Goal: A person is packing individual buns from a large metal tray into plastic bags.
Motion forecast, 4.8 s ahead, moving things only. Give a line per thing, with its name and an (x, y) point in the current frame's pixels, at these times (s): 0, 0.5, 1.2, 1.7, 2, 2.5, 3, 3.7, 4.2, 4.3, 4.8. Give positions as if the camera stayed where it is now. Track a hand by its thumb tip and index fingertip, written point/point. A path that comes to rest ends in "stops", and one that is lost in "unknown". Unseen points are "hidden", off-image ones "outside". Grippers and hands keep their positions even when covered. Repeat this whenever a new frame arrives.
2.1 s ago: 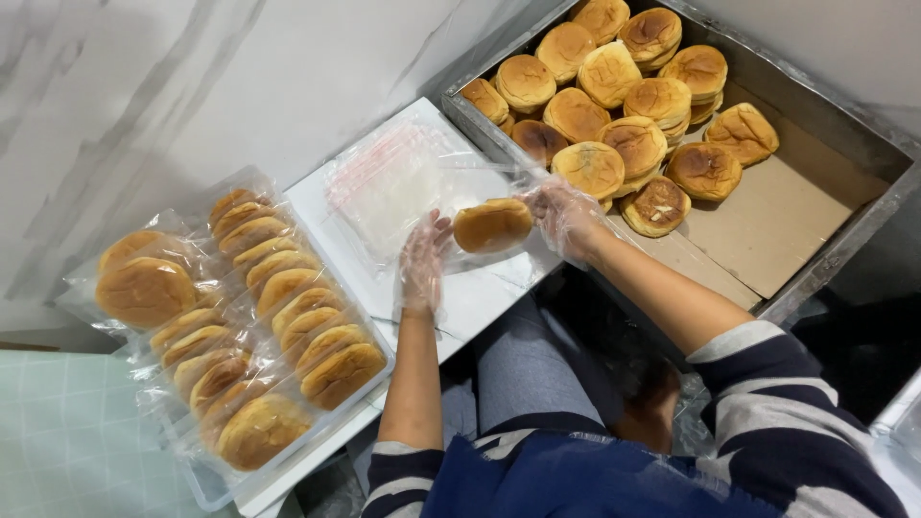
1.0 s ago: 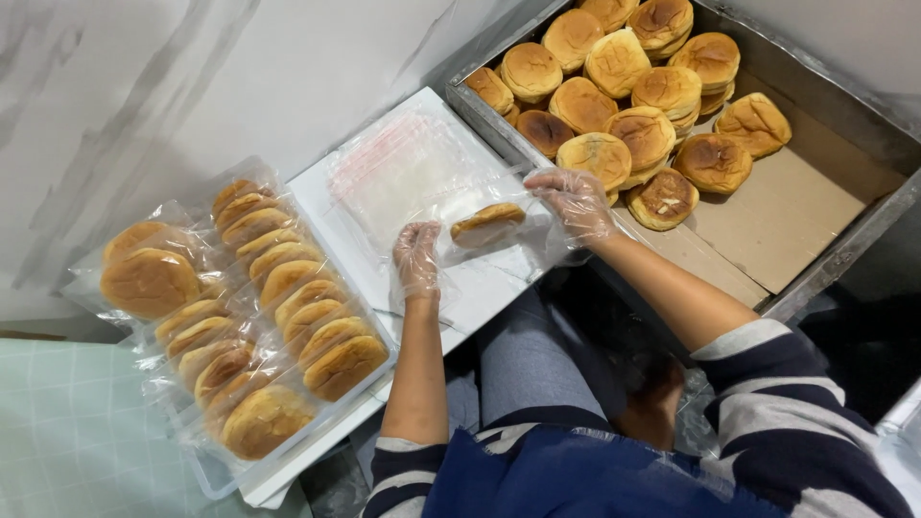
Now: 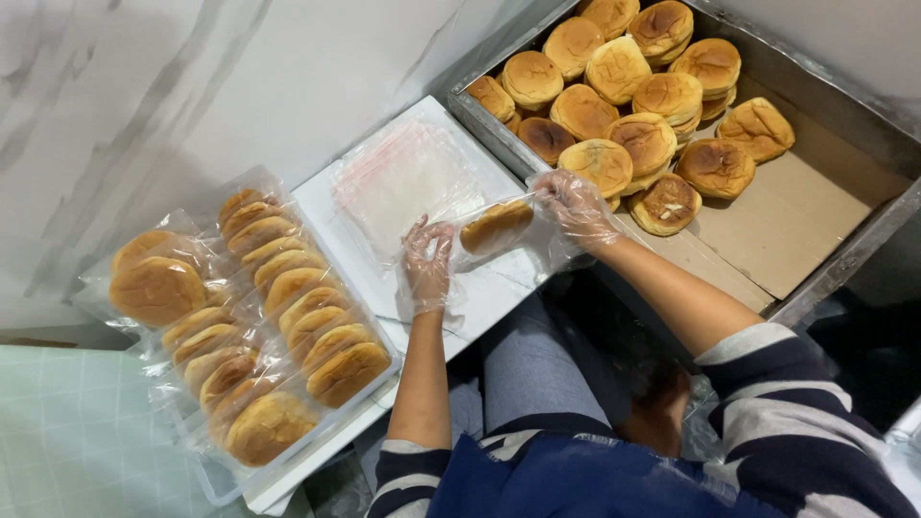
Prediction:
bun in clear plastic bag: (497, 227) (501, 235) (501, 231) (437, 262) (305, 283) (164, 273) (100, 286) (109, 312) (129, 310) stops
left hand: (455, 230)/(453, 230) (447, 225)/(445, 225) (434, 240)/(429, 231) (375, 278)/(376, 274) (231, 313)/(220, 305) (31, 379)/(34, 374) (87, 386)/(84, 383) (82, 396)/(81, 395) (98, 377)/(80, 372) (103, 383)/(87, 382) (111, 423)/(102, 421)
right hand: (534, 199)/(531, 190) (534, 186)/(529, 191) (532, 182)/(527, 183) (460, 198)/(458, 202) (324, 211)/(327, 215) (193, 231)/(183, 227) (119, 232)/(109, 231) (150, 282)/(134, 275) (121, 255)/(135, 253) (129, 258)/(143, 256) (200, 318)/(195, 305)

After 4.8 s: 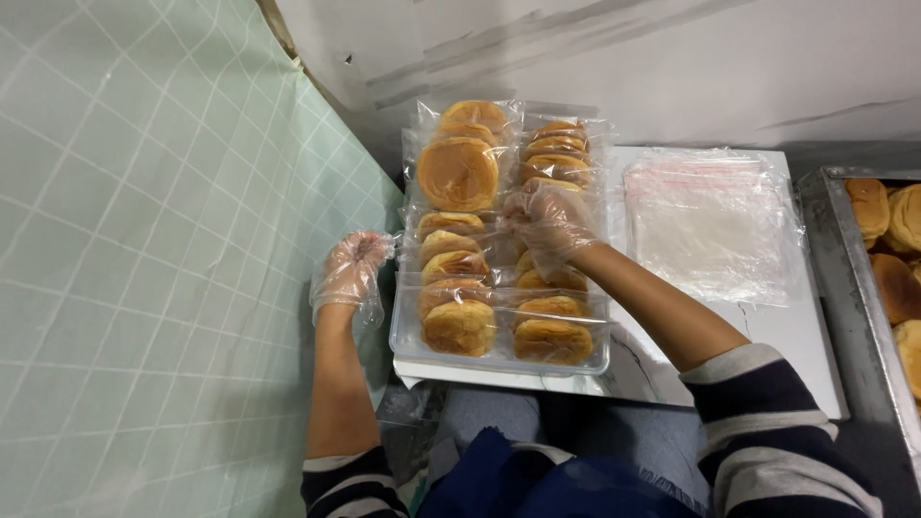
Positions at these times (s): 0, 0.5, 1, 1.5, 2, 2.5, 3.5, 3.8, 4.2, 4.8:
empty clear plastic bag: hidden hidden hidden hidden hidden (704, 241) (843, 298) (842, 317) (815, 314) (769, 339)
left hand: (387, 250)/(379, 242) (393, 256)/(385, 248) (397, 244)/(375, 222) (683, 343)/(690, 303) (695, 324)/(674, 277) (682, 305)/(650, 263) (719, 327)/(700, 283) (732, 318)/(698, 274) (726, 301)/(732, 300) (742, 315)/(752, 316)
right hand: (501, 231)/(504, 218) (492, 243)/(497, 223) (616, 224)/(620, 205) (783, 307)/(792, 294) (776, 312)/(783, 294) (729, 265)/(749, 277) outside outside (889, 325)/(901, 308) (808, 337)/(811, 316)

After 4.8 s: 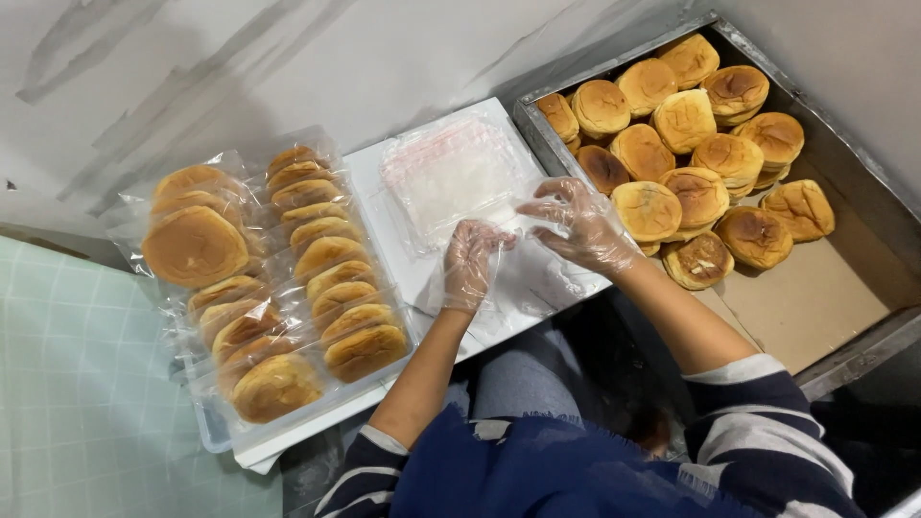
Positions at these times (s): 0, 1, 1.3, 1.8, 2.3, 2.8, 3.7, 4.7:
empty clear plastic bag: (511, 245) (529, 190) (503, 202) (494, 209) (483, 216) (480, 209) (478, 203) (485, 199)
left hand: (489, 235)/(492, 233) (512, 245)/(514, 232) (504, 252)/(503, 250) (502, 263)/(499, 262) (501, 263)/(499, 263) (511, 261)/(498, 261) (504, 253)/(492, 254) (509, 250)/(504, 249)
right hand: (531, 229)/(523, 212) (569, 185)/(551, 191) (564, 194)/(546, 209) (541, 220)/(540, 222) (533, 236)/(533, 226) (518, 246)/(511, 230) (496, 252)/(500, 233) (514, 239)/(524, 232)

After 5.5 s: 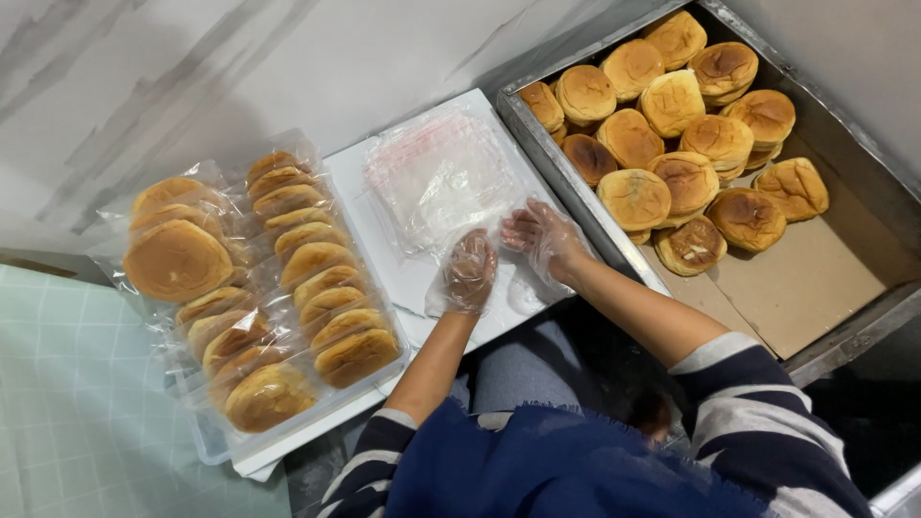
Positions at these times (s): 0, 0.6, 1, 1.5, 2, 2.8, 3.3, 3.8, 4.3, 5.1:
empty clear plastic bag: (468, 194) (502, 175) (521, 231) (508, 217) (516, 223) (514, 218) (510, 223) (504, 214) (512, 215) (509, 235)
left hand: (490, 244)/(487, 236) (451, 242)/(424, 220) (467, 223)/(475, 210) (468, 220)/(471, 212) (464, 215)/(467, 207) (463, 213)/(469, 206) (468, 215)/(467, 202) (461, 211)/(462, 199) (460, 214)/(464, 200) (421, 212)/(485, 198)
right hand: (531, 198)/(515, 213) (559, 176)/(557, 175) (571, 181)/(566, 186) (548, 199)/(551, 191) (547, 204)/(551, 201) (543, 201)/(540, 202) (539, 202)/(545, 208) (548, 199)/(549, 190) (542, 209)/(542, 194) (531, 198)/(510, 200)

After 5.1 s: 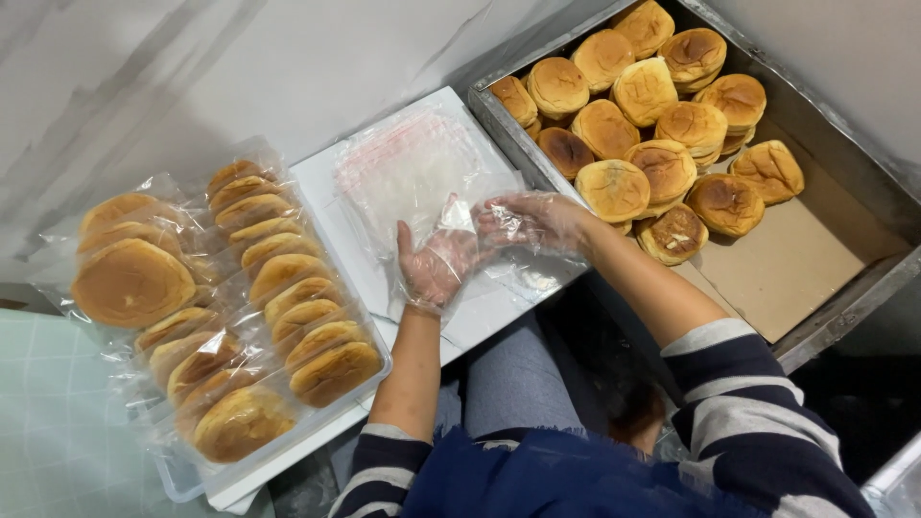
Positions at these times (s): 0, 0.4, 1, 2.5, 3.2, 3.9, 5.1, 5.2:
empty clear plastic bag: (486, 237) (467, 242) (466, 243) (470, 231) (484, 236) (469, 243) stops
left hand: (394, 218)/(459, 200) (399, 222)/(445, 195) (422, 220)/(426, 193) (419, 206)/(430, 183) (423, 214)/(427, 201) (426, 213)/(430, 197) stops
right hand: (507, 199)/(486, 201) (509, 186)/(477, 196) (505, 194)/(480, 196) (525, 215)/(529, 217) (574, 192)/(565, 186) (807, 200)/(805, 196) (684, 256)/(685, 230) (680, 243)/(699, 213)

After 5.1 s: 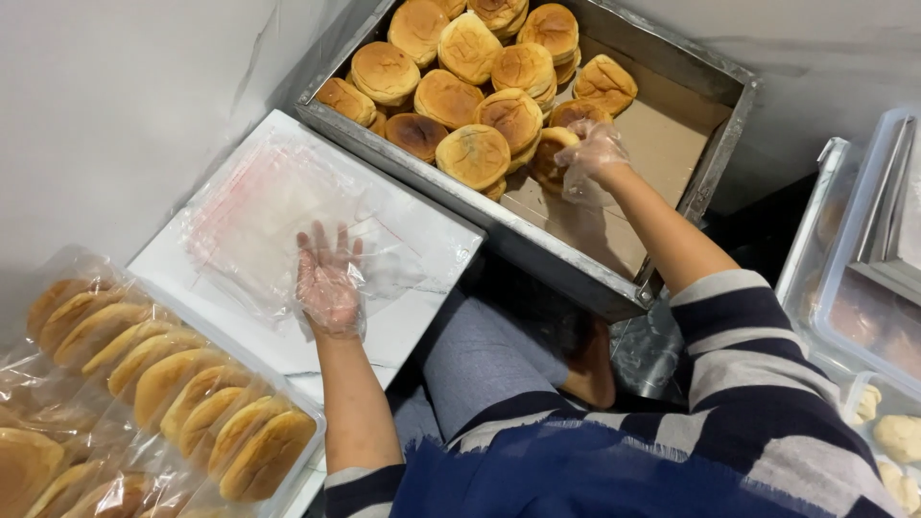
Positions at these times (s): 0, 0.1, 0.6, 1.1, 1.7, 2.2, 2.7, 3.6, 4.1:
golden-brown bun: (555, 157) (557, 158) (553, 193) (553, 193) (553, 193) (549, 188) (550, 193) (578, 157) (588, 147)
right hand: (569, 184)/(561, 159) (559, 175)/(565, 139) (565, 190)/(564, 168) (573, 172)/(574, 174) (574, 205)/(571, 170) (556, 208)/(563, 159) (549, 202)/(556, 172) (575, 155)/(585, 140) (589, 146)/(595, 126)

